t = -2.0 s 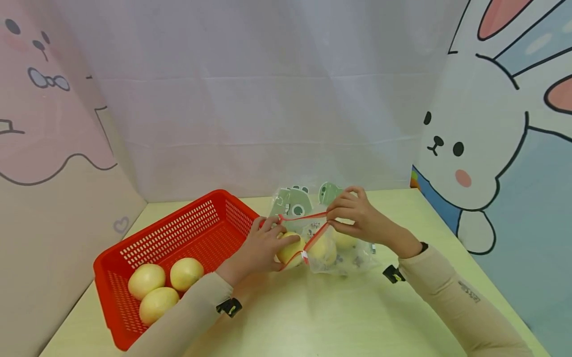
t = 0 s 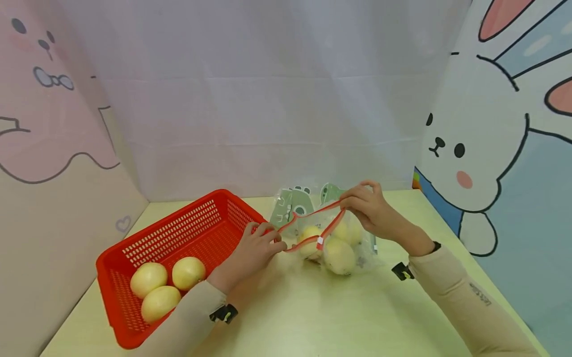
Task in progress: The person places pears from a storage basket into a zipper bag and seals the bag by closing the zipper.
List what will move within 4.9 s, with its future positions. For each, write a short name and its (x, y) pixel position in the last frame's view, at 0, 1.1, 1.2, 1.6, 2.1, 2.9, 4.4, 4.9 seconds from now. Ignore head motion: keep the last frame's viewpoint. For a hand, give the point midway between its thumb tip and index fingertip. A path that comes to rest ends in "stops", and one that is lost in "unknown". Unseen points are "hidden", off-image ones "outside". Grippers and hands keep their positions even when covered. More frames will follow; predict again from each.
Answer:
yellow pear: (310, 241) (307, 225) (306, 223) (302, 222) (290, 225) (288, 229) (288, 232) (288, 234)
Mickey bag with red zipper: (331, 241) (324, 224) (321, 222) (312, 218) (309, 216) (309, 220) (300, 228) (299, 233)
left hand: (279, 250) (279, 189) (276, 185) (273, 176) (282, 173) (288, 186) (287, 179) (275, 171)
right hand: (342, 209) (358, 176) (354, 176) (347, 175) (338, 175) (331, 185) (322, 222) (321, 227)

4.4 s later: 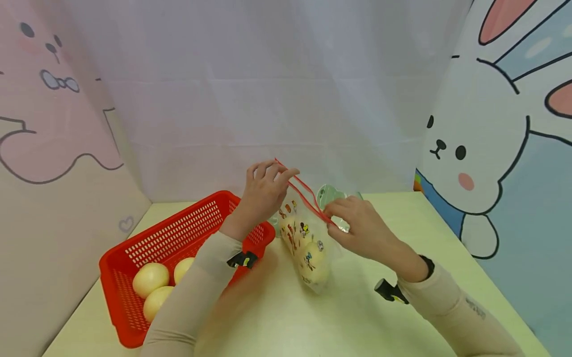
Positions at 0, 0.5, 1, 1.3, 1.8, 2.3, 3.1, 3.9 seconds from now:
yellow pear: (292, 232) (292, 234) (293, 234) (289, 235) (289, 234) (291, 250) stops
Mickey bag with red zipper: (304, 228) (303, 234) (307, 232) (310, 227) (315, 215) (321, 222) (321, 227) (321, 227)
left hand: (291, 179) (278, 171) (274, 171) (272, 169) (270, 169) (273, 182) (273, 191) (272, 191)
right hand: (326, 222) (326, 227) (333, 219) (343, 206) (358, 187) (364, 184) (361, 189) (375, 191)

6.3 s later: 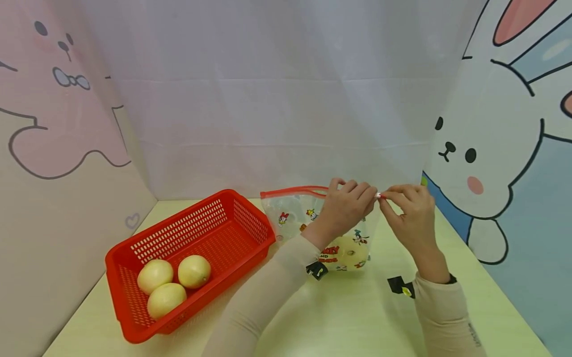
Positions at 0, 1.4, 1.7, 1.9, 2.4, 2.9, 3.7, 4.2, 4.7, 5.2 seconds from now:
left hand: (373, 194) (355, 198) (346, 198) (338, 199) (325, 199) (305, 197) (286, 196) (267, 195) (265, 195) (267, 205)
right hand: (380, 199) (378, 201) (379, 202) (379, 202) (384, 202) (389, 201) (393, 202) (395, 202) (394, 202) (388, 203)

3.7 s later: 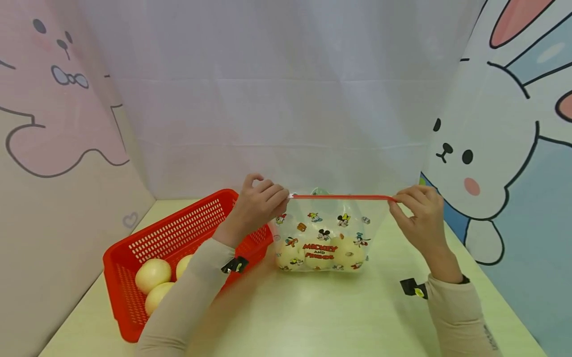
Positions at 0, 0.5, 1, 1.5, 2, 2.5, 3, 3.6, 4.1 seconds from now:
yellow pear: (290, 256) (289, 256) (289, 254) (287, 255) (288, 256) (288, 256) (294, 258) (343, 292) (351, 293)
Mickey bag with red zipper: (324, 233) (325, 233) (325, 232) (324, 234) (325, 237) (325, 238) (332, 235) (384, 253) (386, 253)
left hand: (286, 196) (267, 194) (264, 195) (267, 205) (277, 214) (279, 213) (287, 207) (329, 221) (336, 217)
right hand: (392, 203) (393, 203) (393, 202) (387, 203) (379, 210) (368, 223) (380, 217) (425, 221) (421, 221)

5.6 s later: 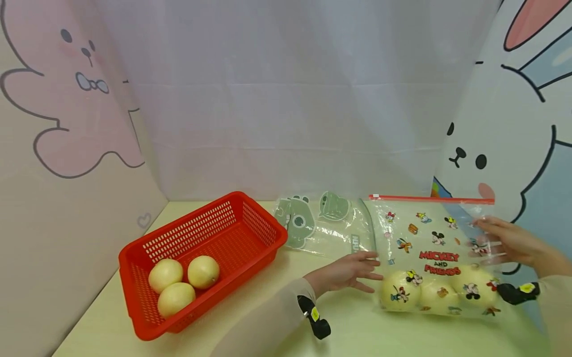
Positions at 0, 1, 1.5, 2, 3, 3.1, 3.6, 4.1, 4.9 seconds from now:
yellow pear: (399, 292) hidden hidden (404, 266) stops
clear bag with green zipper and green cartoon print: (325, 224) (325, 224) (325, 224) (325, 224) (325, 224) (325, 224) (328, 220) (336, 215) (360, 194)
left hand: (376, 261) (372, 253) (332, 229) (322, 231) (323, 244) (323, 245) (322, 247) (325, 235) (322, 198)

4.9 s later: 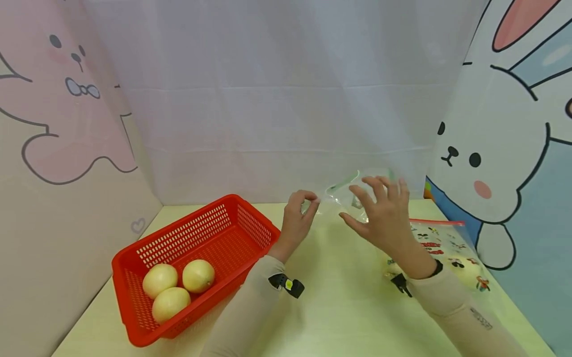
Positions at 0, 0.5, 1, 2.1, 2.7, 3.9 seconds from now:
clear bag with green zipper and green cartoon print: (341, 197) (345, 190) (340, 201) (318, 223) (313, 221) hidden
left hand: (316, 200) (305, 199) (318, 205) (340, 194) (324, 196) unknown
right hand: (347, 198) (380, 185) (380, 176) (345, 197) (351, 201) unknown

